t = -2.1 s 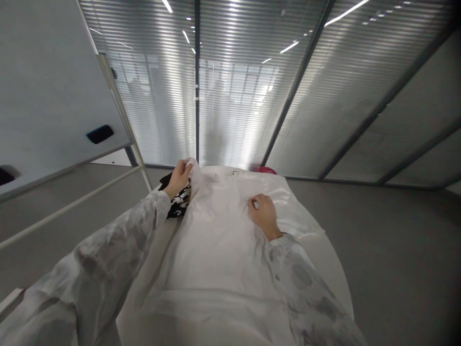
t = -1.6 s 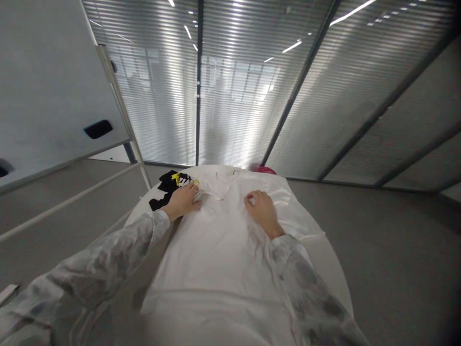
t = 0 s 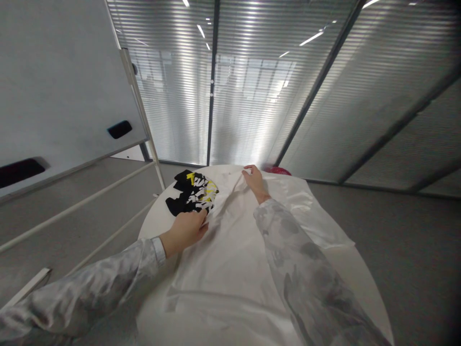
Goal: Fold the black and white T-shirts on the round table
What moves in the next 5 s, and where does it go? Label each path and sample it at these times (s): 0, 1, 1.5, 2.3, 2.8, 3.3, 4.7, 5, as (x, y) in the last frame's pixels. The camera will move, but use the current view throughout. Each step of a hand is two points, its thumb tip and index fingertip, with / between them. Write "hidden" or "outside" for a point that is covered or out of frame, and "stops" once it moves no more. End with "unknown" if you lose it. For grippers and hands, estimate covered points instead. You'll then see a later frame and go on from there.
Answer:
white T-shirt: (234, 242) (241, 250) (240, 247) (241, 248) (245, 251) (252, 254) (254, 230) (257, 232)
left hand: (205, 225)/(203, 223) (200, 250)/(198, 250) (204, 244)/(195, 244) (209, 252)/(200, 249) (190, 269)/(189, 267) (223, 327)/(229, 313) (224, 210)/(219, 216) (225, 210)/(218, 216)
right hand: (245, 171)/(245, 168) (228, 203)/(226, 203) (235, 202)/(232, 202) (236, 203)/(235, 204) (238, 200)/(236, 199) (233, 206)/(230, 201) (227, 243)/(219, 242) (228, 244)/(223, 242)

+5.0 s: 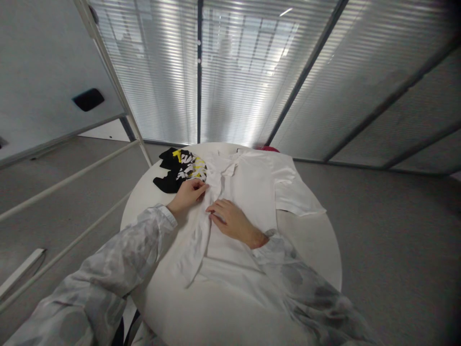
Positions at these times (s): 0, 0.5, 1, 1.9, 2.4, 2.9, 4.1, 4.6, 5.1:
left hand: (210, 185)/(204, 192) (210, 185)/(204, 193) (209, 185)/(204, 192) (210, 185)/(204, 192) (203, 215)/(204, 216) (197, 214)/(189, 222) (201, 215)/(196, 216) (198, 211)/(194, 215) (201, 204)/(192, 210)
right hand: (212, 216)/(207, 215) (214, 212)/(210, 213) (223, 211)/(221, 212) (211, 225)/(207, 226) (215, 211)/(211, 214) (209, 217)/(209, 217) (208, 231)/(203, 224) (210, 220)/(206, 221) (208, 233)/(205, 232)

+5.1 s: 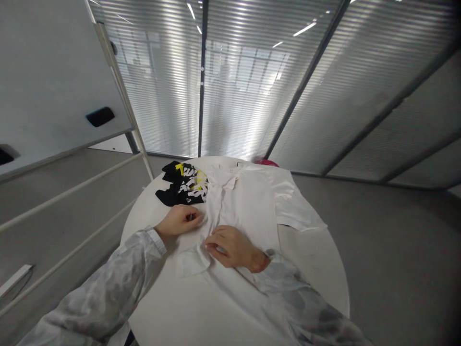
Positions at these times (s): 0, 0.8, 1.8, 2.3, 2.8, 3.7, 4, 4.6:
white T-shirt: (240, 219) (243, 227) (239, 230) (237, 229) (235, 230) (231, 231) (228, 228) (224, 221)
left hand: (203, 218)/(194, 224) (203, 215)/(200, 216) (202, 214)/(198, 217) (202, 214)/(197, 217) (202, 214)/(197, 218) (203, 213)/(197, 217) (203, 214)/(197, 218) (200, 209)/(196, 213)
right hand: (209, 248)/(206, 248) (276, 183)/(289, 179) (247, 171)/(244, 166) (243, 178)/(244, 178) (240, 183)/(234, 182) (227, 174)/(229, 170) (222, 173)/(224, 166) (219, 158)/(219, 153)

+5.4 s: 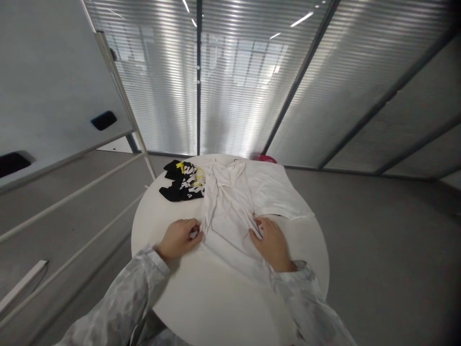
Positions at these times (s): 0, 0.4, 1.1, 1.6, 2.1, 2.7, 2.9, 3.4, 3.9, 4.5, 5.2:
left hand: (201, 233)/(198, 231) (199, 240)/(193, 246) (236, 198)/(229, 206) (240, 193)/(237, 195) (232, 186)/(230, 186) (222, 230)/(222, 224) (210, 273)/(216, 249) (203, 243)/(208, 240) (193, 236)/(198, 232) (194, 251)/(200, 250) (195, 260)/(197, 241)
right hand: (254, 230)/(255, 223) (252, 239)/(252, 235) (245, 259)/(243, 255) (248, 265)/(245, 267) (228, 289)/(222, 270) (249, 284)/(237, 275) (251, 252)/(248, 251) (250, 257)/(245, 239) (240, 269)/(237, 266) (247, 262)/(243, 265) (247, 258)/(243, 245)

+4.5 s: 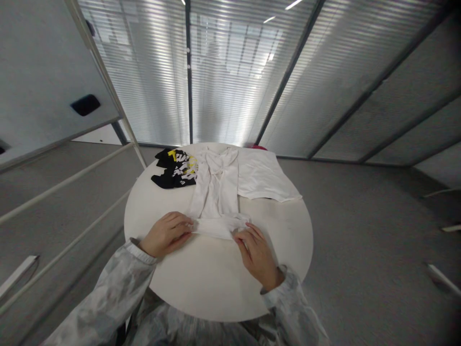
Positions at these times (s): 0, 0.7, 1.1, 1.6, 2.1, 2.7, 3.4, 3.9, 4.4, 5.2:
white T-shirt: (216, 197) (215, 200) (214, 202) (213, 204) (213, 206) stops
left hand: (187, 233)/(193, 232) (189, 241)/(189, 223) (178, 246)/(184, 241) (173, 227)/(166, 214) (169, 227)/(160, 230) (183, 252)/(187, 249) (189, 254)/(186, 255) (192, 263)/(195, 262) (187, 233)/(183, 229) (188, 241)/(184, 243)
right hand: (238, 239)/(234, 242) (238, 237)/(235, 225) (243, 254)/(239, 258) (241, 244)/(247, 226) (242, 254)/(245, 255) (215, 271)/(208, 265) (208, 190)/(204, 182) (217, 184)/(216, 186) (210, 186)/(213, 185) (213, 205)/(212, 204)

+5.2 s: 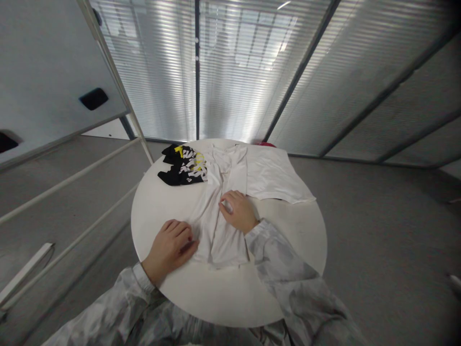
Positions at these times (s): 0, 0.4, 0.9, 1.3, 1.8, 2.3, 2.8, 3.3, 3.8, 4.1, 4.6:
left hand: (195, 240)/(191, 242) (204, 268)/(216, 246) (221, 195)/(221, 190) (213, 190)/(207, 188) (209, 184)/(204, 191) (201, 190)/(197, 195) (211, 195)/(212, 194) stops
right hand: (221, 204)/(220, 203) (224, 240)/(220, 213) (242, 207)/(239, 207) (242, 198)/(241, 198) (245, 197)/(244, 194) (248, 199)/(246, 196) (243, 192)/(243, 189) (224, 166)/(225, 168) (275, 155)/(276, 152) (230, 160)/(233, 162) (236, 153)/(237, 153)

